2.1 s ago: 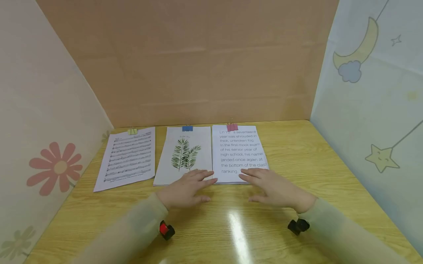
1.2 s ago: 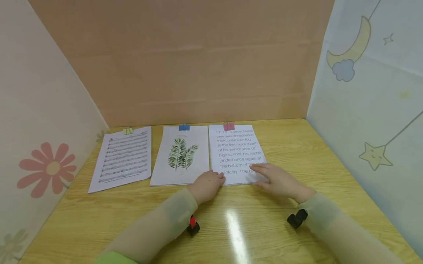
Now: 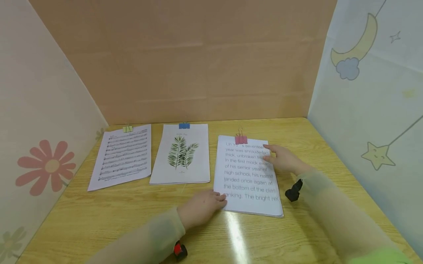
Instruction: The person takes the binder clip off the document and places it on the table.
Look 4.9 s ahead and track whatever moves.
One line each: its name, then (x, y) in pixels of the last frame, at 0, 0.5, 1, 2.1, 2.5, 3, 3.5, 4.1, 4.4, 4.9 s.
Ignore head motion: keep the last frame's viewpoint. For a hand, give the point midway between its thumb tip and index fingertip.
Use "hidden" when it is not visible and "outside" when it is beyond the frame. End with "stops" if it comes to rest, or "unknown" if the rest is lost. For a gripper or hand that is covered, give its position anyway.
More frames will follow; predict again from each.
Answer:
white paper stack with large printed text: (247, 172) (247, 182) (247, 182) (247, 180) (243, 181) (233, 188) (227, 193) (227, 196) stops
pink binder clip: (241, 139) (242, 145) (242, 145) (243, 137) (235, 137) (223, 142) (219, 147) (219, 149) stops
left hand: (226, 208) (225, 218) (225, 220) (226, 155) (223, 139) (220, 134) (220, 136) (222, 139) stops
right hand: (268, 152) (265, 148) (266, 150) (270, 138) (263, 137) (251, 141) (246, 146) (247, 149) stops

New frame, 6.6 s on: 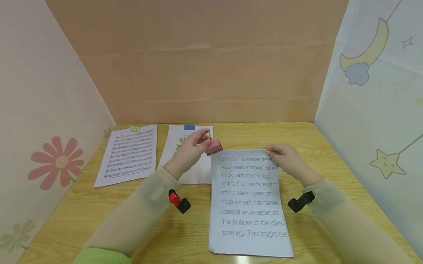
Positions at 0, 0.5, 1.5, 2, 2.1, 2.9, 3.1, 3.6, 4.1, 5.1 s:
white paper stack with large printed text: (249, 199) (266, 196) (284, 194) (285, 195) (286, 195) (288, 191) stops
pink binder clip: (214, 147) (217, 155) (235, 173) (238, 175) (238, 174) stops
left hand: (214, 135) (218, 145) (240, 164) (243, 163) (242, 162) (244, 160) (244, 158) (264, 213) (263, 227) (265, 228)
right hand: (270, 151) (288, 150) (308, 150) (311, 150) (311, 150) (313, 148) (313, 148) (314, 147) (314, 148) (310, 159)

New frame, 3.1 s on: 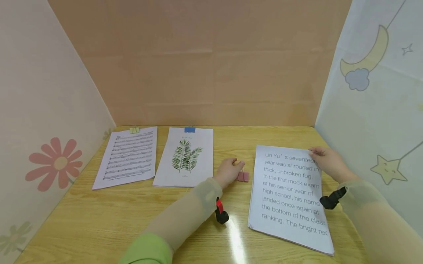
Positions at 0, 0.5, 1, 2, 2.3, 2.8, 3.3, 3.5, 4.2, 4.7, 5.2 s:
white paper stack with large printed text: (288, 195) (289, 193) (290, 193) (290, 193) (291, 190) (288, 176) (290, 169) (291, 166) (301, 160) (303, 157) (307, 155)
left hand: (244, 161) (265, 217) (263, 232) (266, 233) (267, 227) (271, 213) (273, 203) (272, 204) (229, 189) (197, 176) (172, 166)
right hand: (315, 152) (315, 151) (315, 152) (311, 162) (300, 169) (286, 207) (288, 199) (289, 196) (302, 189) (310, 186) (317, 182)

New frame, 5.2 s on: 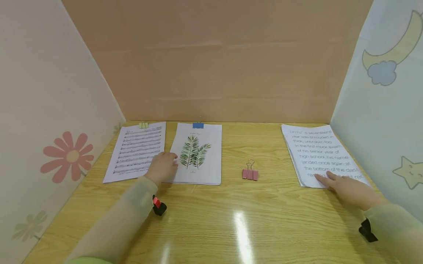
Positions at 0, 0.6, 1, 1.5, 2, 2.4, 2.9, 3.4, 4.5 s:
paper stack with green leaf picture: (194, 153) (201, 156) (214, 167) (221, 176) (228, 186) stops
blue binder clip: (198, 125) (201, 128) (213, 135) (219, 141) (223, 148) (224, 150) (225, 150) (224, 149) (224, 142)
left hand: (180, 162) (184, 173) (195, 183) (203, 196) (208, 208) (209, 211) (208, 212) (208, 212) (210, 159)

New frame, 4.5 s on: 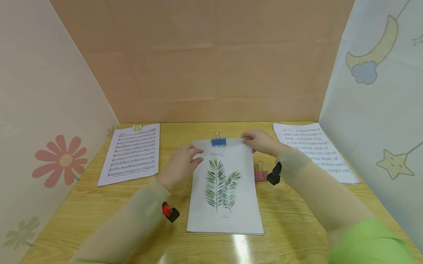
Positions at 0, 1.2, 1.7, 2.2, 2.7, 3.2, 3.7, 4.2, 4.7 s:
blue binder clip: (219, 142) (218, 142) (217, 143) (217, 143) (218, 141) (215, 138) (203, 151) (187, 171) (181, 186)
left hand: (206, 158) (223, 130) (224, 131) (224, 132) (224, 129) (220, 126) (207, 140) (191, 162) (187, 175)

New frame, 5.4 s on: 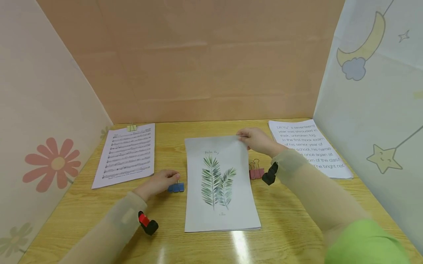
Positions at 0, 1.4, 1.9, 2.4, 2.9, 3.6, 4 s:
paper stack with green leaf picture: (219, 181) (220, 176) (220, 178) (222, 173) (224, 164) (226, 154) (229, 151)
left hand: (180, 176) (205, 221) (207, 220) (210, 212) (215, 201) (220, 187) (223, 183)
right hand: (241, 137) (241, 137) (244, 138) (247, 137) (235, 159) (235, 185) (239, 179)

